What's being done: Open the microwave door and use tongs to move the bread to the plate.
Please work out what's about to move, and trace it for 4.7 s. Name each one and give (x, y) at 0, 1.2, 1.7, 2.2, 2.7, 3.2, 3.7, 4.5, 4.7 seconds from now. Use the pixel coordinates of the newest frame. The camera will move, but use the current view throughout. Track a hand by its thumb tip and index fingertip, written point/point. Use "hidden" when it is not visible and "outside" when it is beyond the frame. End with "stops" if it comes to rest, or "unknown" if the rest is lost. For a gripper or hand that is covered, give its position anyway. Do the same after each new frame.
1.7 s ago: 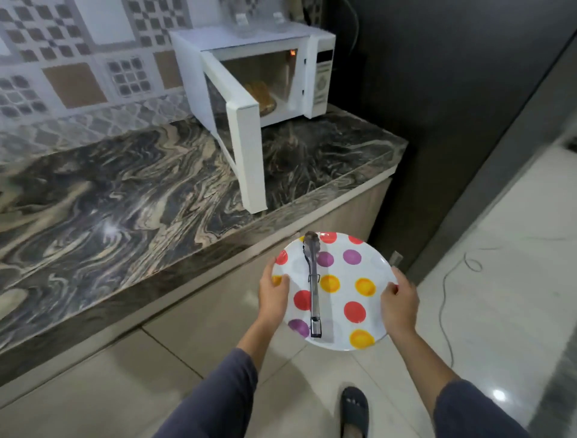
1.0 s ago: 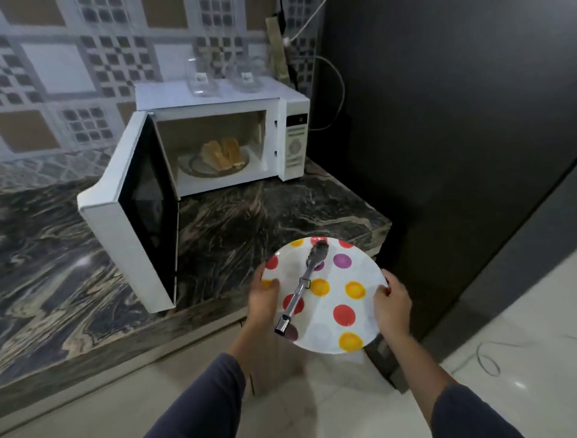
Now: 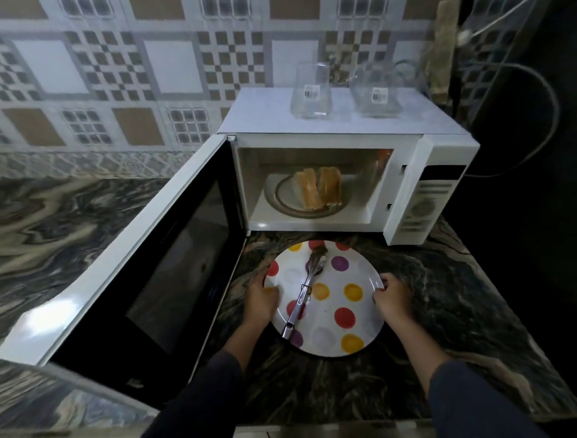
metal tongs: (305, 292) (323, 286) (322, 258) (317, 267) (310, 273) (345, 236) (331, 215) (315, 204) (314, 209)
left hand: (277, 292)/(276, 269) (278, 299)/(268, 281) (304, 217)/(321, 229) (268, 222)/(274, 234) (285, 219)/(289, 234) (292, 283)/(277, 266) (285, 283)/(270, 262) stops
right hand: (378, 290)/(373, 282) (320, 289)/(324, 293) (329, 273)/(328, 264) (350, 295)/(346, 278) (317, 275)/(311, 293) (351, 253)/(352, 268) (329, 219)/(345, 214) (323, 211)/(326, 216) (318, 216)/(324, 218)

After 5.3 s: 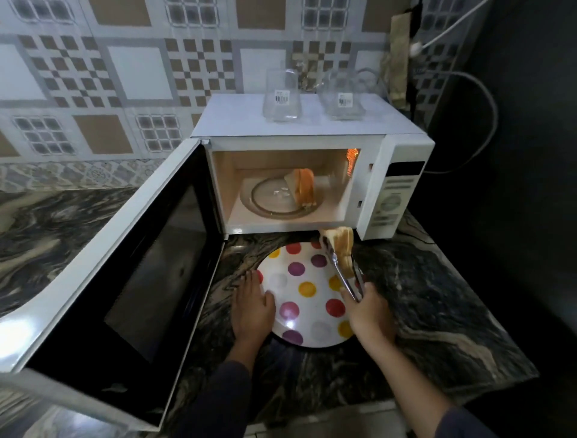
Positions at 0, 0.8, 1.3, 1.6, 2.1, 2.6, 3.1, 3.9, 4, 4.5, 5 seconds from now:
metal tongs: (347, 274) (360, 312) (357, 313) (362, 307) (314, 217) (308, 204) (309, 208) (328, 316) (331, 316) (331, 319) (344, 352)
stack of bread slices: (340, 252) (349, 279) (341, 279) stops
stack of bread slices: (303, 187) (303, 187) (303, 187) (303, 187) (303, 187) (302, 185) (301, 188) (317, 284) (320, 286) (321, 287) (320, 281)
left hand: (267, 288)/(252, 269) (249, 313)/(237, 293) (249, 313)/(238, 293) (251, 314)/(239, 294) (251, 314)/(239, 289) (250, 313)/(238, 286) (251, 313)/(240, 287) (253, 319)/(238, 299) (252, 321)/(238, 300) (251, 323)/(238, 301) (254, 345)/(244, 327)
right hand: (343, 286)/(356, 290) (356, 327)/(380, 330) (353, 330)/(374, 332) (353, 333)/(385, 323) (302, 224)/(325, 225) (310, 210)/(316, 210) (308, 216)/(316, 219) (327, 329)/(341, 321) (329, 333)/(343, 327) (330, 335)/(347, 330) (344, 376)/(368, 354)

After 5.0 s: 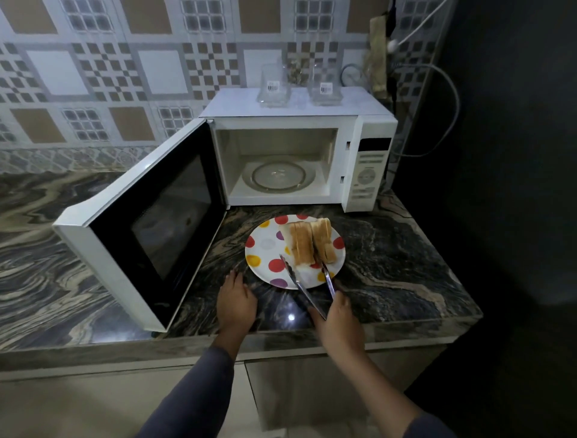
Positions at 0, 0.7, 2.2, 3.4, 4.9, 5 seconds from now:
white polka-dot plate: (295, 251) (295, 251) (295, 251) (295, 251) (299, 266) (300, 273)
metal tongs: (314, 287) (317, 262) (278, 256) (272, 249) (276, 268) (276, 274)
stack of bread slices: (324, 240) (324, 240) (324, 240) (324, 240) (333, 260) (336, 266)
stack of bread slices: (300, 242) (300, 242) (300, 242) (300, 242) (305, 258) (306, 263)
left hand: (243, 284)/(237, 272) (295, 231)/(307, 237) (250, 211)/(265, 218) (238, 264)/(240, 251) (251, 264)/(253, 250) (250, 271)/(252, 257)
right hand: (311, 302)/(335, 291) (331, 285)/(329, 287) (274, 262)/(274, 259) (270, 238)/(277, 242) (350, 269)/(349, 262) (354, 273)/(355, 266)

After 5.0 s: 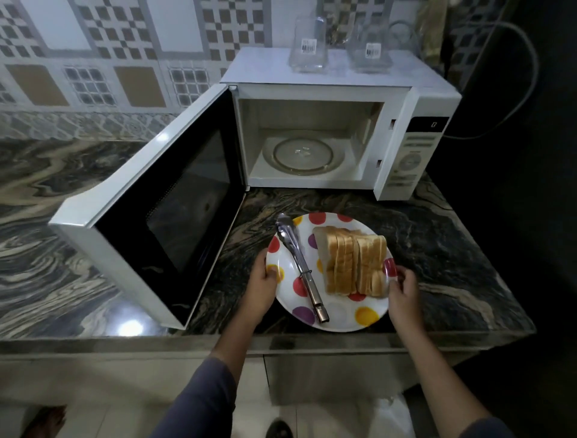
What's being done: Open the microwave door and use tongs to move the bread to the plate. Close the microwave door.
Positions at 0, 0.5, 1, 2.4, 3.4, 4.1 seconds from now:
white polka-dot plate: (331, 271) (336, 393) outside (72, 265) (104, 241) (103, 235)
metal tongs: (303, 269) (297, 426) outside (16, 268) (50, 233) outside
stack of bread slices: (371, 265) (391, 389) outside (91, 246) (120, 229) (121, 226)
stack of bread slices: (339, 261) (344, 382) outside (63, 252) (98, 230) (96, 228)
left hand: (275, 266)/(277, 249) (253, 398)/(253, 361) outside outside (34, 249)/(46, 228) (58, 142)/(91, 127)
right hand: (391, 274)/(392, 265) (419, 393)/(423, 355) outside (121, 251)/(131, 238) (139, 244)/(150, 230) outside

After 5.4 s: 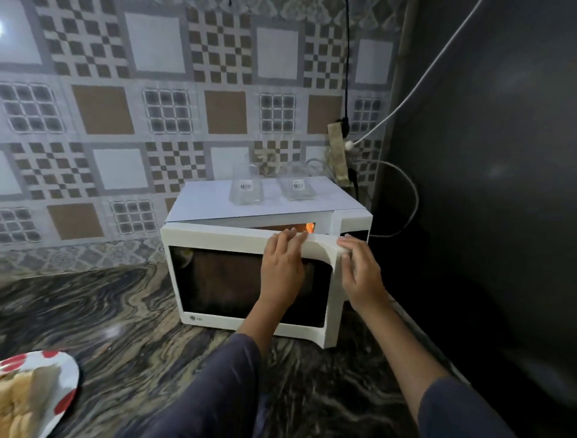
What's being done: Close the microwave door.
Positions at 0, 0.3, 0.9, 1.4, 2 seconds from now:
white microwave door with dark window: (254, 283) (256, 278) (255, 272) (251, 271) (250, 269)
left hand: (295, 251)/(301, 234) (296, 240)/(297, 224) (299, 240)/(293, 215) (329, 260)/(332, 276) (327, 254)/(329, 267)
right hand: (343, 249)/(337, 242) (338, 238)/(334, 231) (333, 229)/(330, 210) (334, 230)/(343, 202) (332, 225)/(342, 206)

